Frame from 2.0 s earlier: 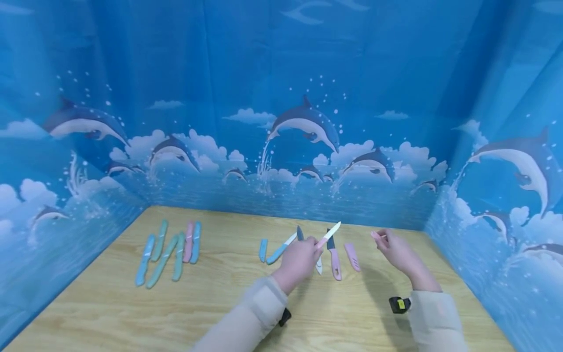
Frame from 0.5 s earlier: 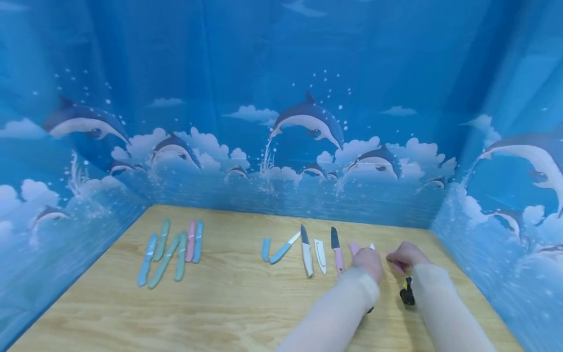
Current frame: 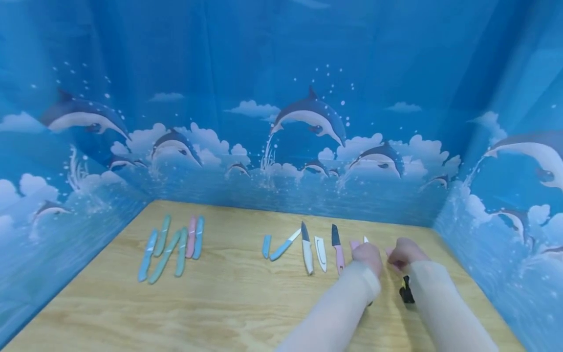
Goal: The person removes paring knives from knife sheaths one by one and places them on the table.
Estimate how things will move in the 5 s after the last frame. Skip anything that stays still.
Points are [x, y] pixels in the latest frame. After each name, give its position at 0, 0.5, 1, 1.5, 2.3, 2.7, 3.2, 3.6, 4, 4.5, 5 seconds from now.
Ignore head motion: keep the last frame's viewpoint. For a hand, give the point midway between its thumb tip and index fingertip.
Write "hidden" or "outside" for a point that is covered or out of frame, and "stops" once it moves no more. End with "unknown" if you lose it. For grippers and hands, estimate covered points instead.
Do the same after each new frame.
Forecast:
pink paring knife with white blade: [367, 242] [367, 241] [369, 261] stops
blue paring knife with white blade: [199, 241] [199, 241] [199, 241] [199, 241] [199, 239] [209, 237] [205, 233] [197, 223] [231, 220] [287, 238] [303, 252]
blue knife sheath: [201, 226] [201, 226] [201, 226] [201, 226] [200, 226] [214, 227] [216, 225] [210, 216] [249, 210] [308, 232] [323, 248]
left hand: [371, 261] [368, 255] [325, 220] [243, 215] [196, 240] [201, 247] [193, 229] [194, 225] [226, 229] [284, 242] [302, 255]
right hand: [393, 263] [390, 265] [390, 264] [390, 264] [391, 262] [390, 262] [389, 263] [388, 260] [382, 233] [351, 229] [323, 247]

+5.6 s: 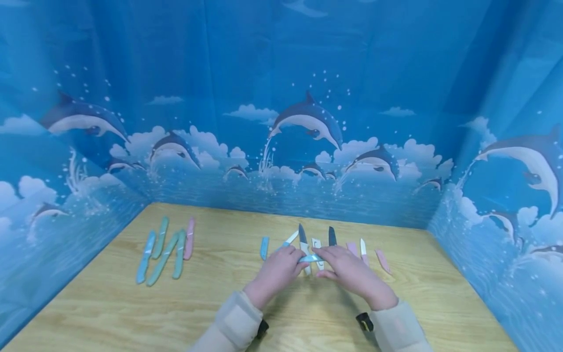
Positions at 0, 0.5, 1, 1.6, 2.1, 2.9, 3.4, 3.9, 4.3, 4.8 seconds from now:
blue knife sheath: [318, 257] [325, 260] [326, 261] [328, 261] [327, 262] [328, 262] [330, 262] stops
right hand: [313, 262] [320, 264] [318, 264] [319, 265] [320, 267] [321, 267] stops

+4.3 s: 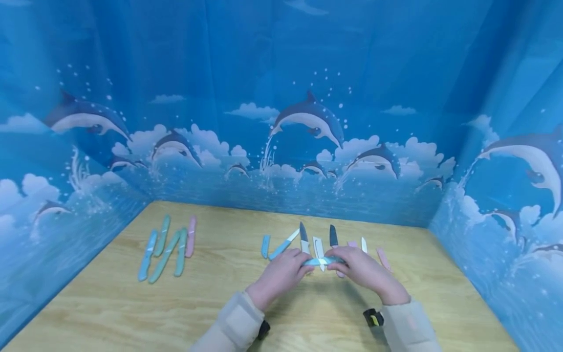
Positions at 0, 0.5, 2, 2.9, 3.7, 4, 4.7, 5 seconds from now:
blue knife sheath: [333, 260] [334, 260] [338, 261] [341, 260] [343, 260] [345, 259] [367, 248] [375, 242]
left hand: [312, 268] [313, 267] [313, 268] [312, 267] [312, 268] [312, 267] [302, 258] [304, 259]
right hand: [325, 266] [326, 265] [328, 266] [331, 265] [333, 266] [335, 264] [358, 249] [368, 242]

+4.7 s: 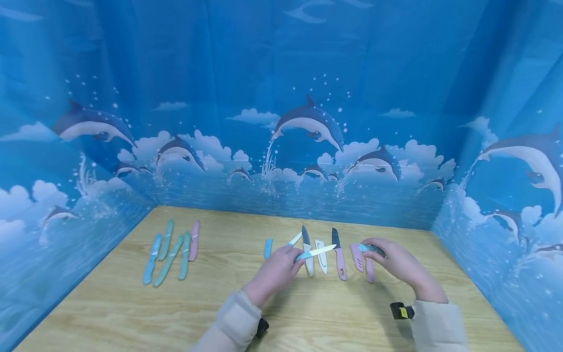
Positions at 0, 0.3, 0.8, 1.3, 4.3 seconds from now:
blue paring knife with white blade: [309, 254] [312, 254] [348, 257] [387, 272] [401, 271]
blue knife sheath: [369, 249] [377, 244] [402, 244] [419, 256] [414, 267]
left hand: [304, 260] [306, 261] [344, 268] [389, 284] [348, 242]
right hand: [360, 251] [369, 244] [399, 245] [419, 255] [416, 274]

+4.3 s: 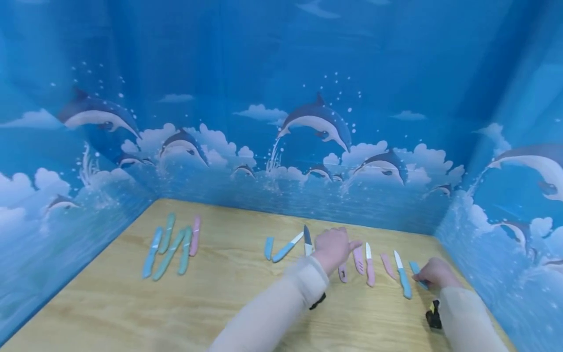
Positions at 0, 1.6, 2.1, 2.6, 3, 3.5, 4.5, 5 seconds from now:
blue paring knife with white blade: [151, 255] [152, 253] [154, 241] [156, 228] [209, 228] [274, 259] [307, 287] [308, 289]
blue knife sheath: [157, 238] [156, 240] [162, 228] [167, 216] [224, 214] [293, 249] [318, 288] [319, 290]
left hand: [351, 245] [148, 260] unknown
right hand: [418, 280] [419, 279] [419, 280] [423, 249] [388, 242] [339, 258] [311, 293] [311, 296]

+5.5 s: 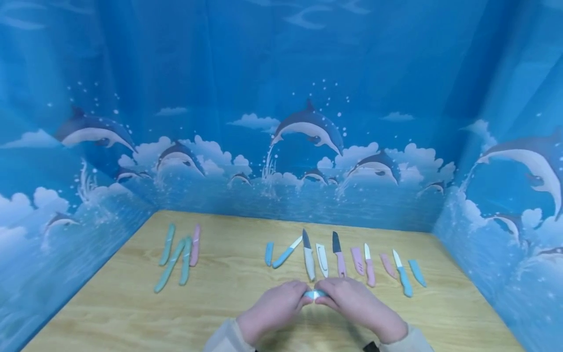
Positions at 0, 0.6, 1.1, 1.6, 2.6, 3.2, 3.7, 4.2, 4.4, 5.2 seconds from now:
blue paring knife with white blade: [309, 294] [309, 293] [308, 294] [308, 294] [308, 293] [306, 292] [301, 289] [261, 283] [241, 289] [224, 297]
blue knife sheath: [320, 294] [323, 293] [325, 293] [328, 291] [331, 289] [334, 288] [344, 279] [319, 277] [292, 291] [252, 314]
left hand: [312, 301] [311, 301] [309, 301] [309, 300] [308, 299] [307, 299] [300, 296] [259, 289] [239, 295] [222, 300]
right hand: [314, 299] [315, 299] [316, 299] [319, 297] [322, 296] [325, 294] [337, 284] [314, 279] [288, 294] [249, 319]

